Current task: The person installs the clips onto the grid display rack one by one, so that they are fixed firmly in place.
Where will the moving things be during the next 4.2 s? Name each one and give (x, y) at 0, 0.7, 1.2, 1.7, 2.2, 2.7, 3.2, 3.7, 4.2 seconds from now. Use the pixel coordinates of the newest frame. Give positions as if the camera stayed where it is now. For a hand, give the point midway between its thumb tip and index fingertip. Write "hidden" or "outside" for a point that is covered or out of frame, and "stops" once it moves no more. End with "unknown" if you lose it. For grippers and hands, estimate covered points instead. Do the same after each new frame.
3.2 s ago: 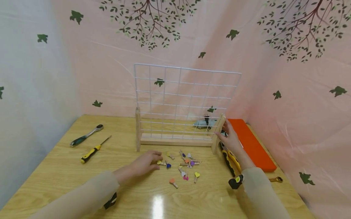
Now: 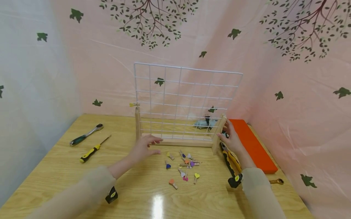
dark blue heart clip: (168, 165) (169, 166) (164, 159) (152, 129) (128, 99) (134, 95) stops
left hand: (163, 146) (172, 168) (167, 162) (150, 127) (124, 95) (130, 92) (130, 92) (155, 128) (168, 152)

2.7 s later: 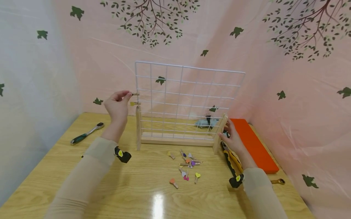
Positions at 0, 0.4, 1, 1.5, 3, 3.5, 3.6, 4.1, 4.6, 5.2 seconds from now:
yellow heart clip: (171, 155) (171, 155) (171, 155) (171, 155) (157, 132) (131, 82) (131, 80) (136, 79) stops
left hand: (131, 91) (130, 91) (156, 127) (169, 152) (155, 129) (126, 80) (127, 77) (132, 76) (141, 96) (172, 170)

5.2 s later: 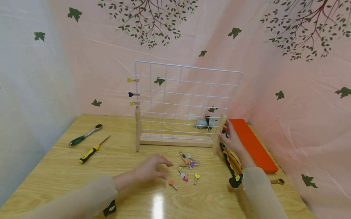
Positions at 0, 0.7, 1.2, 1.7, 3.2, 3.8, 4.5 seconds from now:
orange heart clip: (173, 184) (173, 182) (161, 154) (143, 102) (131, 69) stops
left hand: (171, 171) (174, 183) (164, 154) (142, 101) (134, 79) (172, 153) (185, 179)

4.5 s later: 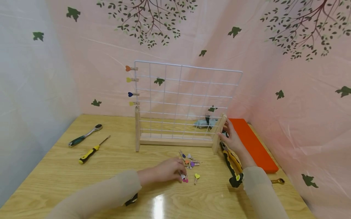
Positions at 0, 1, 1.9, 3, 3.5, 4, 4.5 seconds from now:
white heart clip: (183, 176) (174, 155) (144, 59) hidden (143, 59) stops
left hand: (185, 178) (177, 156) (147, 50) (153, 63) (178, 138) (184, 172) (183, 172)

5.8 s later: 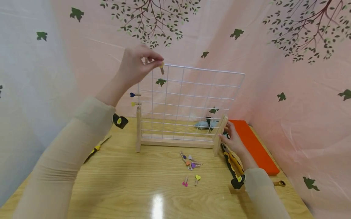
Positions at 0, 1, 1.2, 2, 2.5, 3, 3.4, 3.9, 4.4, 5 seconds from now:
yellow heart clip: (162, 69) (163, 62) stops
magenta heart clip: (185, 182) (185, 182) (185, 182) (185, 182) (184, 184) (187, 170) (183, 138) (181, 72) (176, 61) (176, 63)
left hand: (163, 63) (165, 54) (169, 63) (190, 171) (187, 186) (188, 172) (186, 136) (185, 67) (180, 55) (177, 53)

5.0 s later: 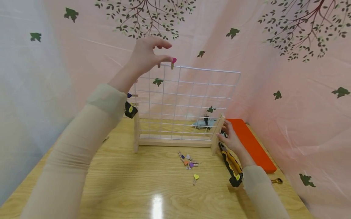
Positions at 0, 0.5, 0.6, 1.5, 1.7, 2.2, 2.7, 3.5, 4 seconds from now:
left hand: (172, 53) (144, 59) (138, 67) (135, 110) (138, 115) stops
right hand: (219, 127) (219, 127) (219, 127) (219, 127) (219, 127) (219, 127) (220, 127) (200, 168) (194, 177)

